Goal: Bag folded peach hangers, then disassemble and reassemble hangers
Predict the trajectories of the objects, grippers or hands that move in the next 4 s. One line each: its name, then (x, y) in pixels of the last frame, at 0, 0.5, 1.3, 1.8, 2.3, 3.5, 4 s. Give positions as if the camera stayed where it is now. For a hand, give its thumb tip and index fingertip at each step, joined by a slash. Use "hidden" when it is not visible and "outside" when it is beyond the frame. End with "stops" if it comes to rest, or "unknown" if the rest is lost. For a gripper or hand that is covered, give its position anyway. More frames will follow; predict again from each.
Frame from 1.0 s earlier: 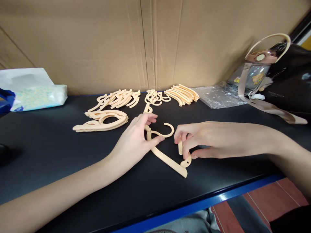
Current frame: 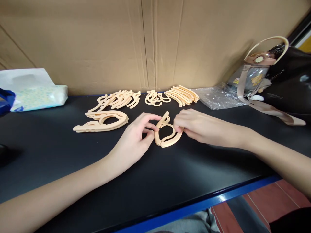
peach folding hanger: (167, 131) (172, 132) (169, 138) (165, 135) (165, 136) (101, 116) (104, 118)
left hand: (154, 131)/(162, 121) (162, 138)/(162, 125) (166, 150)/(162, 118) (166, 145)/(165, 119) (168, 145)/(166, 118) (100, 122)/(99, 108) (102, 124)/(101, 107)
right hand: (185, 128)/(183, 136) (177, 126)/(174, 124) (179, 151)/(168, 132) (166, 146)/(167, 144) (164, 144)/(167, 145) (165, 137)/(161, 132) (166, 137)/(161, 133)

